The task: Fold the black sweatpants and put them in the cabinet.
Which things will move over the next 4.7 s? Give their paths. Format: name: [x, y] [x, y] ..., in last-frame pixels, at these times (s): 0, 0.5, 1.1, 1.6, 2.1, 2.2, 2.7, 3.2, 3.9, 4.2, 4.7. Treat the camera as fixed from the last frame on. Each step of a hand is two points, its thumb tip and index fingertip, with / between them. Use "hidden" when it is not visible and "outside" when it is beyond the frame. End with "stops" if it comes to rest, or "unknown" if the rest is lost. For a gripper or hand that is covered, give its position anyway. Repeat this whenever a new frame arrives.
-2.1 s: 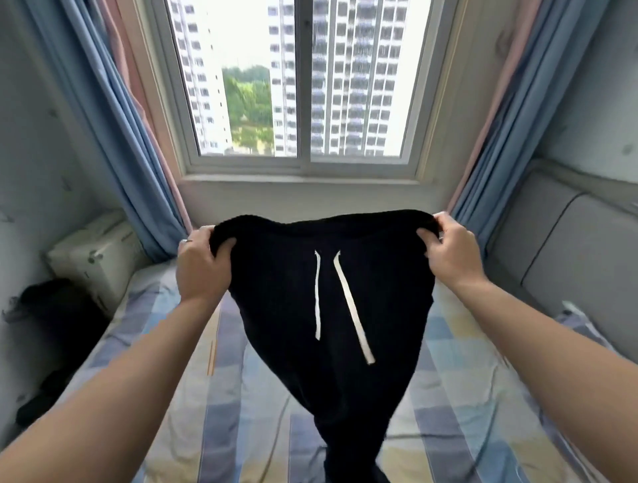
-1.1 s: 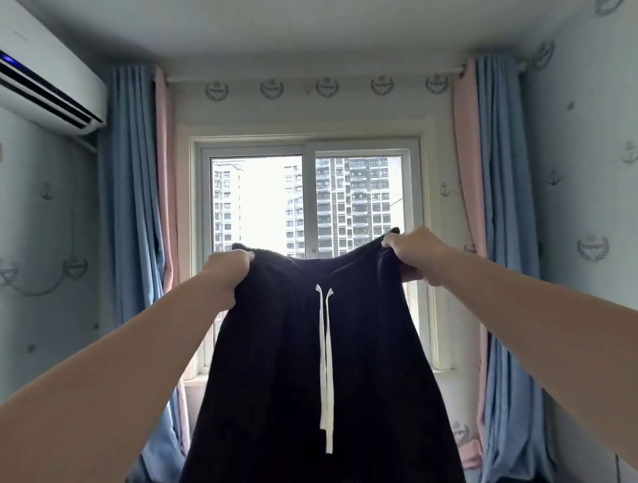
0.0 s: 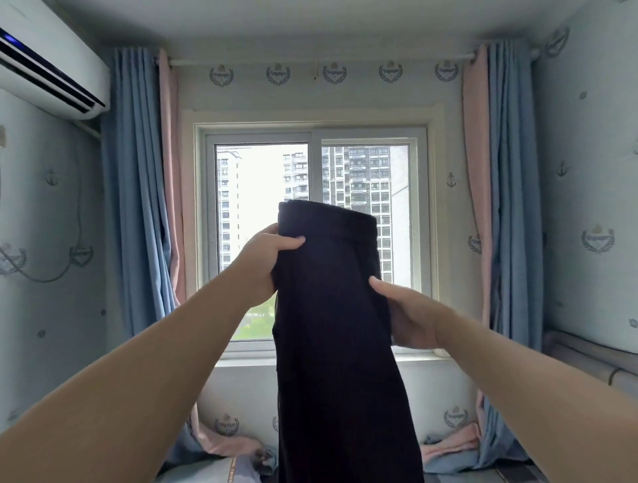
black sweatpants with white drawstring: [339, 349] [292, 350] outside outside outside outside outside outside outside outside outside
left hand: [304, 247]/[311, 229] [221, 233]/[213, 211] outside outside outside outside outside outside outside unknown
right hand: [361, 286]/[344, 305] [313, 267]/[317, 260] [291, 312]/[316, 279] outside/[193, 470] outside outside outside outside outside outside unknown

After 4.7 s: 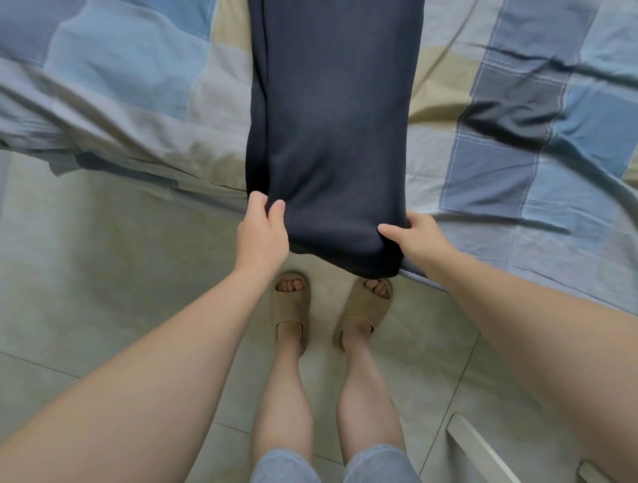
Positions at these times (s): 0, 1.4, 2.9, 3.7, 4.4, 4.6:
black sweatpants with white drawstring: [332, 134] [328, 144] [222, 376] outside outside outside
left hand: [274, 199]/[268, 214] [200, 366]/[209, 348] outside outside outside [290, 13]/[282, 3]
right hand: [381, 225]/[383, 222] [360, 443]/[363, 417] outside outside outside [394, 41]/[398, 51]

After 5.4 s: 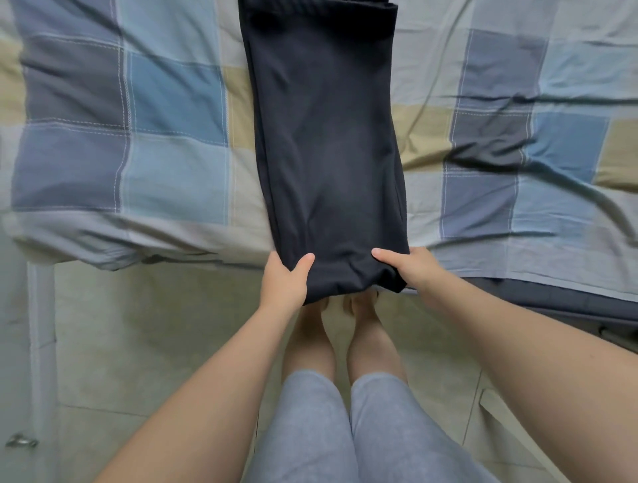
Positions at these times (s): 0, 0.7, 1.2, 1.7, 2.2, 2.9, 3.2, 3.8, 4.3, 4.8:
black sweatpants with white drawstring: [327, 149] [337, 200] [346, 141] [343, 141] [348, 157] [371, 297] [542, 441] hidden hidden hidden
left hand: [309, 254]/[290, 252] [272, 288]/[271, 291] [276, 70]/[287, 85] [332, 143]/[293, 71] [320, 148]/[287, 142] [340, 248]/[312, 268] [497, 364]/[432, 297] unknown
right hand: [373, 250]/[382, 255] [416, 284]/[417, 285] [425, 113]/[416, 116] [366, 151]/[403, 119] [384, 155]/[387, 167] [454, 321]/[427, 315] outside/[592, 478] unknown

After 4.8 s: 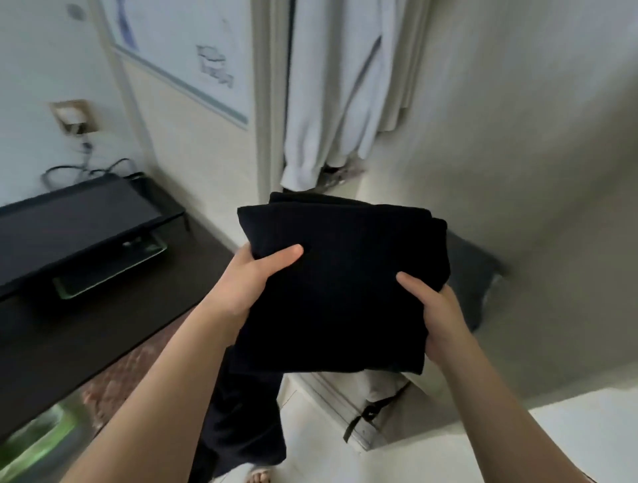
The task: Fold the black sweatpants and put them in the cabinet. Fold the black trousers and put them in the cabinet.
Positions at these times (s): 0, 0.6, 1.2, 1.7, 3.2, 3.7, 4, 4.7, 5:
black sweatpants with white drawstring: [339, 284] [399, 240] [454, 249] [451, 253] [450, 267] [450, 267] [450, 267] [450, 267] hidden
black trousers: [242, 418] [242, 418] [242, 418] [242, 418] [242, 418] [242, 418] [242, 418] [188, 436] outside
left hand: [300, 248]/[296, 236] [386, 213]/[378, 207] [446, 226]/[443, 223] [440, 251]/[444, 233] [392, 289]/[387, 272] [350, 324]/[344, 299] [264, 367]/[254, 339] outside outside
right hand: [395, 278]/[401, 262] [427, 242]/[436, 248] [486, 261]/[496, 265] [463, 266]/[478, 251] [407, 294]/[426, 276] [377, 335]/[386, 305] [301, 364]/[302, 316] [112, 476]/[108, 445] outside

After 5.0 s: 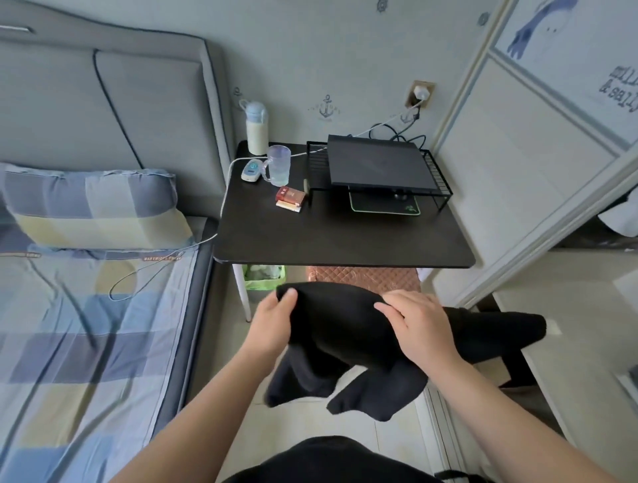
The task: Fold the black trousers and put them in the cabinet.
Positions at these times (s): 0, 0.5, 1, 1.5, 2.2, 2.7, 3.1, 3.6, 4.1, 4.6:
black trousers: [374, 344] [178, 290] outside outside outside outside outside outside outside outside
left hand: [294, 290]/[306, 295] outside outside outside outside outside outside outside outside outside
right hand: [382, 302]/[383, 306] [32, 203]/[75, 222] outside outside outside outside outside outside outside outside

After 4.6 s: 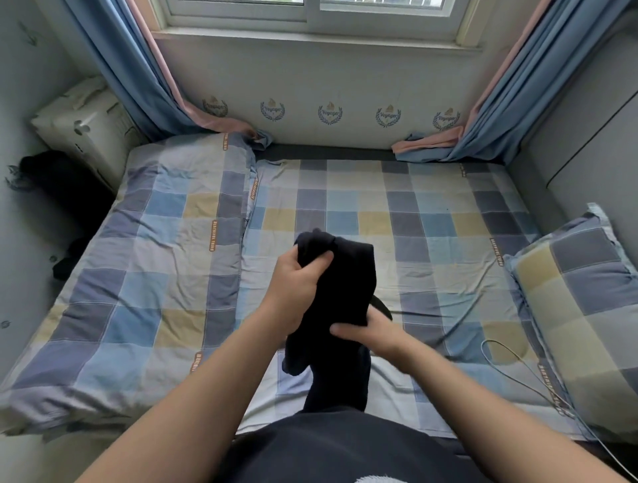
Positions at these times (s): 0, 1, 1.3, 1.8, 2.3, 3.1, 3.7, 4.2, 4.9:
black trousers: [337, 309] [357, 311] [329, 316] [330, 290] [342, 290] [329, 310] [333, 350] [337, 355] [309, 331]
left hand: [328, 252]/[334, 252] [326, 277]/[330, 270] [319, 253]/[326, 255] [310, 242]/[311, 241] [326, 242]/[336, 249] [335, 265]/[338, 270] [329, 299]/[333, 299] [333, 321]/[326, 337] [282, 272]/[305, 279]
right hand: [331, 326]/[329, 307] [370, 230]/[362, 225] [336, 311]/[352, 272] [356, 245]/[349, 247] [377, 213]/[370, 218] [349, 239]/[344, 246] [345, 304]/[355, 313] [339, 312]/[352, 324] [333, 276]/[330, 236]

